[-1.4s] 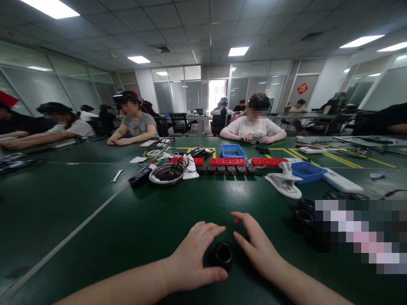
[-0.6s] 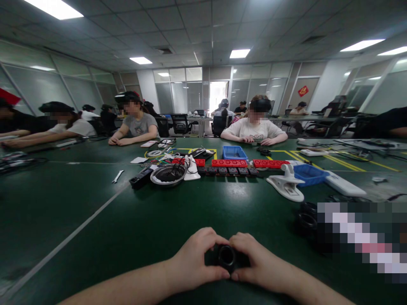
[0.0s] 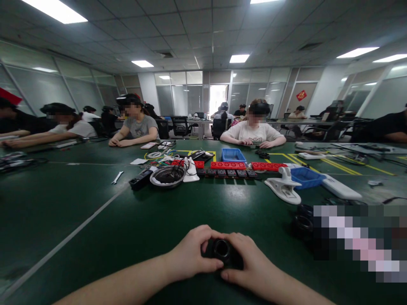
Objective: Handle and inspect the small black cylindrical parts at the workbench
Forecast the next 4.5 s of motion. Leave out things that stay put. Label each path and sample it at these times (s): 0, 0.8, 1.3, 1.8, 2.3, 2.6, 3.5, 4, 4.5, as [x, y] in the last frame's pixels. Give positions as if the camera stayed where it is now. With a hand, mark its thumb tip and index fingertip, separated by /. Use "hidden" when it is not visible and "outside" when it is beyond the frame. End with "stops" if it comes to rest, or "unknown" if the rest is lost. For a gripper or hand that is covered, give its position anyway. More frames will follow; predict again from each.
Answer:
small black cylindrical part: [221, 250] [223, 252] [224, 261] [224, 262] [224, 260] [225, 264] [224, 262] [224, 271] [222, 263]
left hand: [219, 268]/[224, 240] [223, 272]/[223, 246] [222, 286]/[227, 250] [224, 288]/[226, 253] [229, 290]/[220, 253] [224, 290]/[223, 256] [223, 288]/[223, 254] outside/[226, 260] [225, 293]/[226, 255]
right hand: [224, 278]/[219, 247] [221, 276]/[226, 255] [234, 292]/[221, 260] [230, 290]/[221, 265] [217, 297]/[225, 260] [230, 296]/[222, 263] [230, 301]/[222, 262] [230, 300]/[225, 271] [231, 302]/[230, 261]

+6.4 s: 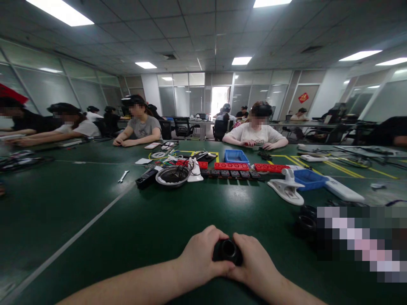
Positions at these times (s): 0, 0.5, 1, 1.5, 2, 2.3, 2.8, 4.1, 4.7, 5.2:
small black cylindrical part: [228, 252] [230, 260] [229, 253] [230, 258] [230, 256] [229, 254] [231, 259] [230, 254] stops
left hand: [231, 269]/[227, 243] [231, 283]/[235, 249] [233, 275]/[229, 246] [232, 283]/[233, 250] [235, 282]/[229, 248] [235, 279]/[228, 246] [236, 287]/[232, 252] [235, 280]/[235, 246] [228, 275]/[234, 244] [235, 277]/[233, 246]
right hand: [222, 270]/[231, 254] [235, 289]/[223, 258] [225, 274]/[234, 258] [234, 287]/[226, 264] [225, 280]/[234, 261] [229, 283]/[224, 253] [236, 285]/[231, 259] [233, 278]/[231, 257] [236, 281]/[225, 252] [227, 278]/[233, 256]

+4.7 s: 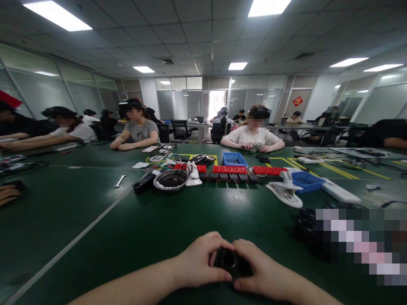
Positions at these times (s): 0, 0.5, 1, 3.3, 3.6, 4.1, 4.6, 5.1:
left hand: [230, 284]/[235, 251] [237, 286]/[234, 253] [235, 293]/[236, 254] [237, 291]/[233, 252] [236, 292]/[232, 253] [233, 280]/[226, 251] [226, 276]/[230, 246] [231, 280]/[227, 247]
right hand: [238, 291]/[226, 259] [229, 287]/[234, 263] [238, 297]/[226, 262] [254, 258]/[243, 243] [242, 285]/[226, 263] [224, 284]/[228, 256] [235, 281]/[221, 253] [229, 283]/[230, 257]

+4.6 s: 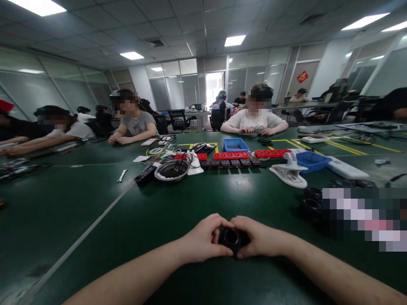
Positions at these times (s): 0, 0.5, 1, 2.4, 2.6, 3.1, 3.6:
left hand: [231, 257]/[234, 230] [236, 260]/[231, 231] [231, 253]/[230, 228] [232, 262]/[230, 233] [234, 263]/[229, 234] [231, 258]/[229, 230] [236, 267]/[233, 229]
right hand: [240, 261]/[225, 237] [234, 263]/[234, 240] [234, 260]/[226, 234] [237, 261]/[227, 243] [234, 266]/[231, 241] [237, 263]/[224, 234] [240, 264]/[224, 237]

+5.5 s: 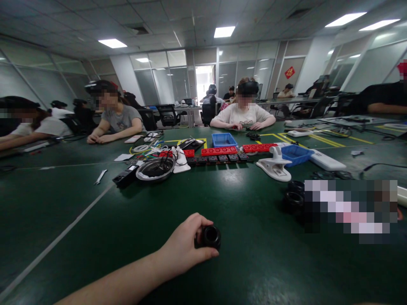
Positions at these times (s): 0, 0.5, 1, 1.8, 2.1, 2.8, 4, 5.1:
left hand: [215, 253]/[213, 230] [217, 252]/[212, 234] [211, 241]/[212, 234] [215, 256]/[212, 229] [214, 255]/[213, 230] [212, 249]/[210, 225] [215, 256]/[212, 229] [217, 258]/[209, 233]

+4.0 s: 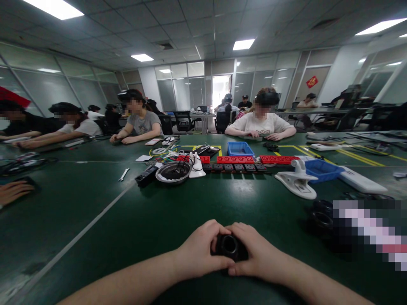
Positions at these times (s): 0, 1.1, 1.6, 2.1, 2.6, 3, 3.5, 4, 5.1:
right hand: [228, 279]/[224, 242] [223, 274]/[232, 249] [238, 276]/[232, 253] [229, 261]/[232, 246] [237, 267]/[232, 249] [224, 265]/[234, 247] [234, 267]/[230, 249] stops

